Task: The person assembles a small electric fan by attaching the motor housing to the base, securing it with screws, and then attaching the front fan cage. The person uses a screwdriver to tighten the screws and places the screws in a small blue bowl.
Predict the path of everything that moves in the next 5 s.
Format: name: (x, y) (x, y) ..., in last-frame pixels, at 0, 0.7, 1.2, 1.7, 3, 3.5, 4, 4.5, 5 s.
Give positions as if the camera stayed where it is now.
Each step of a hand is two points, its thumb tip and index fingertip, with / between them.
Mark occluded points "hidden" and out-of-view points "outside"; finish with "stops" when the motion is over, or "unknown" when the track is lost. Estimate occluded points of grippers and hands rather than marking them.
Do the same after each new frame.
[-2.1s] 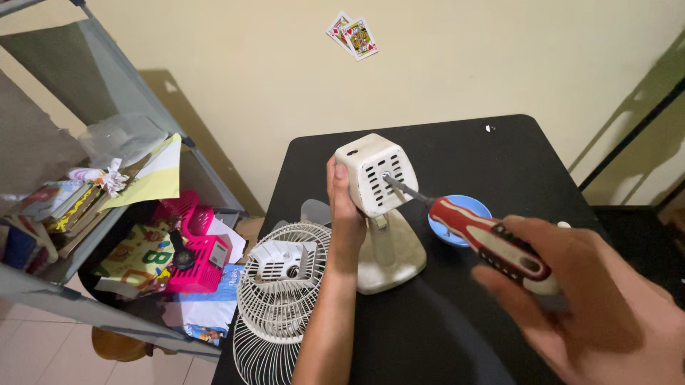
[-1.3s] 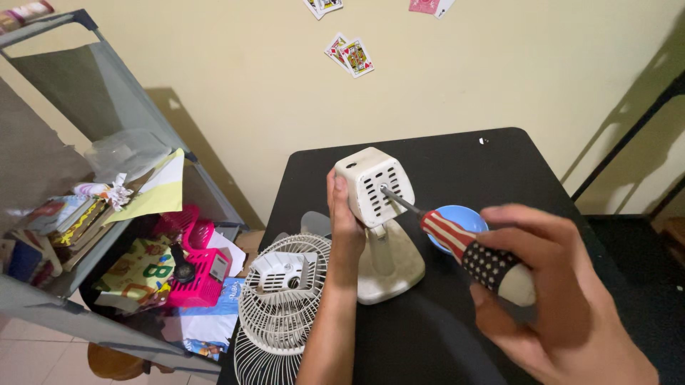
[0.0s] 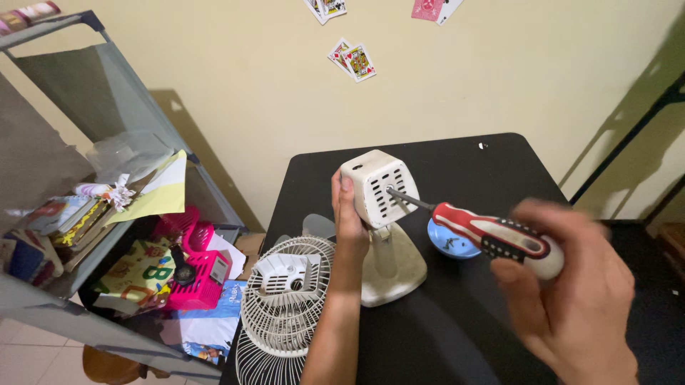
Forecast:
flag-patterned screwdriver: (476, 229) (471, 230) (482, 218) (471, 228) (484, 218) (484, 213) (471, 231) (468, 219) (478, 212)
left hand: (344, 180)/(353, 162) (345, 180)/(353, 161) (345, 181)/(354, 162) (346, 180)/(355, 162) (349, 181)/(358, 163) (391, 214)/(320, 157) (394, 224)/(373, 164) stops
right hand: (496, 258)/(527, 222) (493, 266)/(521, 214) (506, 256)/(546, 199) (493, 267)/(517, 223) (511, 234)/(542, 202) (503, 235)/(525, 206) (487, 270)/(506, 229) (489, 253)/(511, 202) (491, 226)/(522, 194)

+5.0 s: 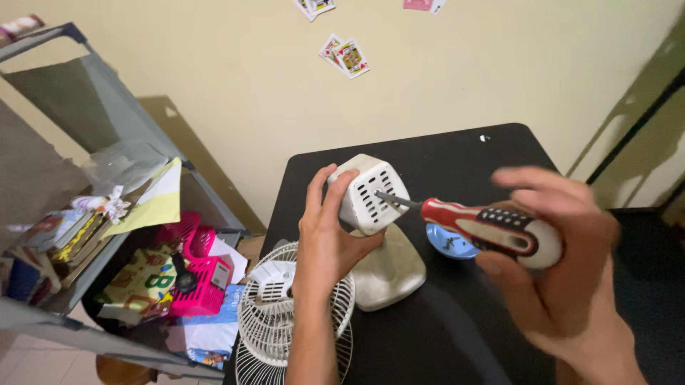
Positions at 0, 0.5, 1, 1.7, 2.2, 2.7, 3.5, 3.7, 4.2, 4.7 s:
flag-patterned screwdriver: (467, 221) (458, 221) (454, 233) (442, 284) (449, 266) (439, 273) (462, 264) (516, 288) (455, 334) (447, 351)
left hand: (381, 232)/(353, 170) (381, 233)/(354, 170) (380, 232)/(352, 171) (376, 234)/(350, 176) (377, 233)/(350, 173) (375, 233)/(349, 173) (378, 235)/(349, 170) (381, 235)/(343, 166) (386, 250)/(334, 209) (390, 245)/(366, 216)
right hand: (482, 236)/(515, 201) (480, 274)/(492, 225) (476, 278)/(488, 213) (470, 292)/(491, 234) (473, 267)/(515, 219) (460, 259)/(497, 219) (501, 255)/(533, 216) (562, 278)/(573, 245) (491, 334)/(485, 316) (477, 325)/(473, 302)

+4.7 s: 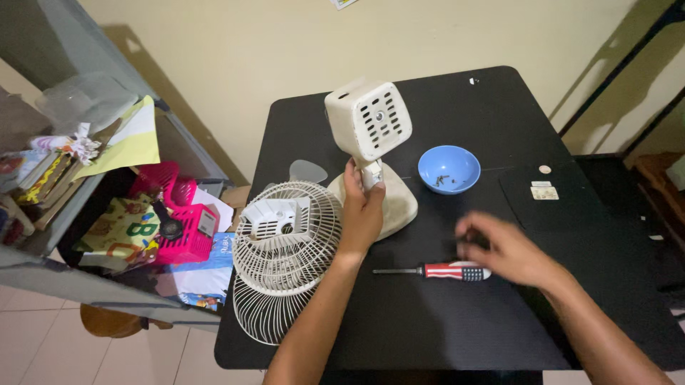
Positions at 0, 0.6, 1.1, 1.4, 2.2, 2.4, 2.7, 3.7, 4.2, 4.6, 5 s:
white fan body with motor and base: (370, 166) (372, 168) (372, 168) (372, 168) (372, 168) (372, 168) (372, 168) (368, 167) (392, 157) (409, 158) (419, 161)
small blue bowl: (448, 170) (450, 168) (500, 132) (509, 131) (550, 210) (559, 243) (545, 251) (538, 249) stops
left hand: (380, 183)/(355, 156) (455, 210)/(438, 175) (467, 190)/(449, 155) (453, 199)/(438, 169) (502, 250)/(494, 218) (523, 274)/(517, 234) (513, 275)/(507, 236) (375, 205)/(353, 183) (397, 193)/(381, 169) (414, 187)/(416, 171) (432, 186)/(425, 174)
right hand: (462, 255)/(459, 234) (453, 200)/(458, 189) (494, 160)/(503, 152) (504, 158)/(515, 152) (547, 248)/(557, 243) (555, 284)/(565, 276) (545, 293)/(555, 283) (370, 206)/(386, 175) (400, 193)/(405, 175) (417, 200)/(423, 165) (427, 189)/(442, 160)

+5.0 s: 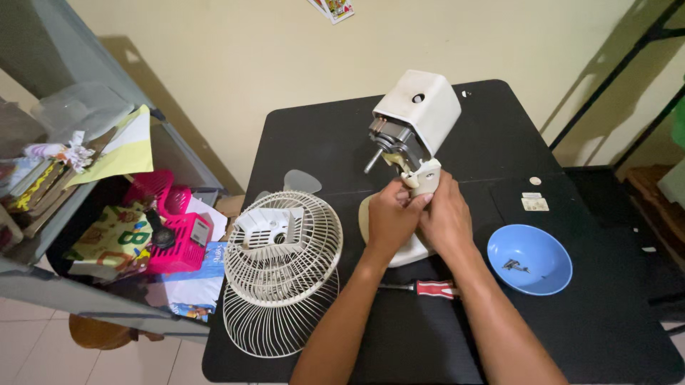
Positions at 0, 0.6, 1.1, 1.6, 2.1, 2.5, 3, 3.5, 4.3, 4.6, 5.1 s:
white rear fan cage with mounting plate: (281, 246) (281, 246) (281, 246) (281, 246) (281, 246) (281, 246) (281, 246) (282, 242) (281, 238) (306, 225) (400, 197)
left hand: (427, 195)/(419, 184) (439, 166)/(376, 118) (443, 152)/(395, 94) (439, 139)/(384, 96) (441, 137)/(387, 94) (439, 143)/(372, 99) (419, 231)/(389, 184) (334, 241)/(326, 229) (314, 278)/(302, 266) (287, 290)/(247, 277) (329, 243)/(293, 217)
right hand: (421, 199)/(436, 170) (420, 199)/(426, 171) (415, 209)/(422, 177) (412, 210)/(411, 169) (412, 209)/(417, 162) (409, 210)/(419, 169) (417, 202)/(436, 197) (339, 283)/(330, 223) (331, 280)/(306, 230) (356, 281)/(344, 215) (446, 295)/(429, 220)

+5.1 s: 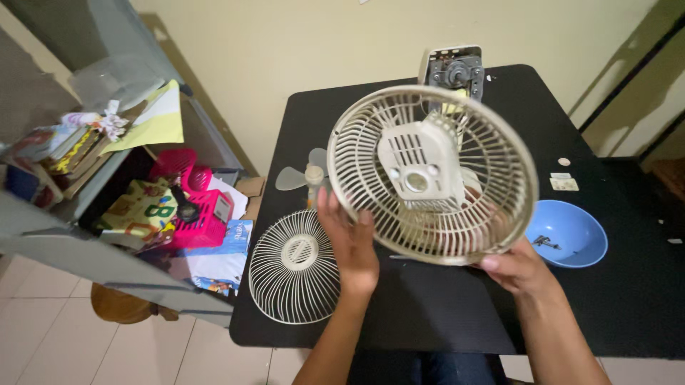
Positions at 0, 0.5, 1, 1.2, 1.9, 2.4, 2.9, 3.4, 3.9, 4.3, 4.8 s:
white fan body with motor and base: (449, 134) (449, 134) (449, 134) (449, 134) (449, 134) (449, 134) (449, 134) (449, 134) (449, 134) (458, 166) (452, 170)
white rear fan cage with mounting plate: (430, 174) (461, 145) (470, 198) (461, 180) (496, 124) (483, 85) (474, 78) (469, 74) (462, 86) (451, 85) (440, 93)
left hand: (363, 211)/(327, 187) (376, 176)/(363, 148) (381, 182)/(375, 145) (366, 171)/(373, 144) (383, 155)/(355, 119) (373, 113)/(376, 90) (375, 91)/(386, 72) (376, 86)/(390, 75) (367, 91)/(392, 81) (419, 105)/(368, 68) (428, 106)/(352, 74)
right hand: (483, 263)/(462, 193) (510, 227)/(488, 181) (576, 171)/(544, 159) (598, 159)/(552, 137) (614, 126)/(598, 84) (619, 74)/(580, 53) (610, 57)/(566, 44) (594, 61)/(550, 54) (607, 86)/(523, 65) (535, 99)/(501, 79) (500, 87)/(479, 74)

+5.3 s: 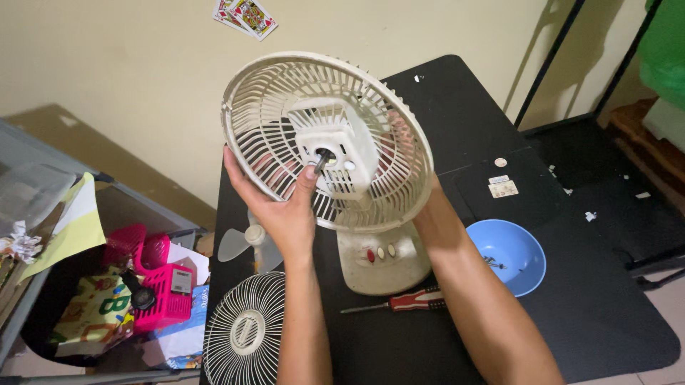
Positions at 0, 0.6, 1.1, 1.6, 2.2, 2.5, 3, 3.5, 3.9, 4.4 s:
white fan body with motor and base: (370, 214) (365, 209) (369, 210) (369, 208) (366, 217) (357, 227) stops
white rear fan cage with mounting plate: (327, 144) (335, 134) (352, 130) (356, 123) (359, 123) (345, 130) (335, 132) (336, 132) (341, 133) (354, 126)
small metal screw: hidden hidden hidden hidden hidden hidden hidden hidden (433, 241) (318, 169)
left hand: (314, 167)/(228, 150) (316, 163)/(221, 155) (318, 182)/(258, 169) (337, 207)/(320, 163) (342, 200)/(323, 163) (339, 200)/(318, 165) (321, 214)/(297, 180) (296, 225)/(245, 212) (316, 212)/(255, 195) (347, 207)/(325, 179)
right hand: (393, 124)/(372, 115) (379, 158)/(375, 128) (391, 160)/(376, 144) (397, 159)/(379, 152) (405, 159)/(387, 150) (436, 196)/(425, 182) (496, 262)/(481, 250) (493, 261)/(482, 250) (440, 254)/(438, 243) (344, 182)/(324, 172)

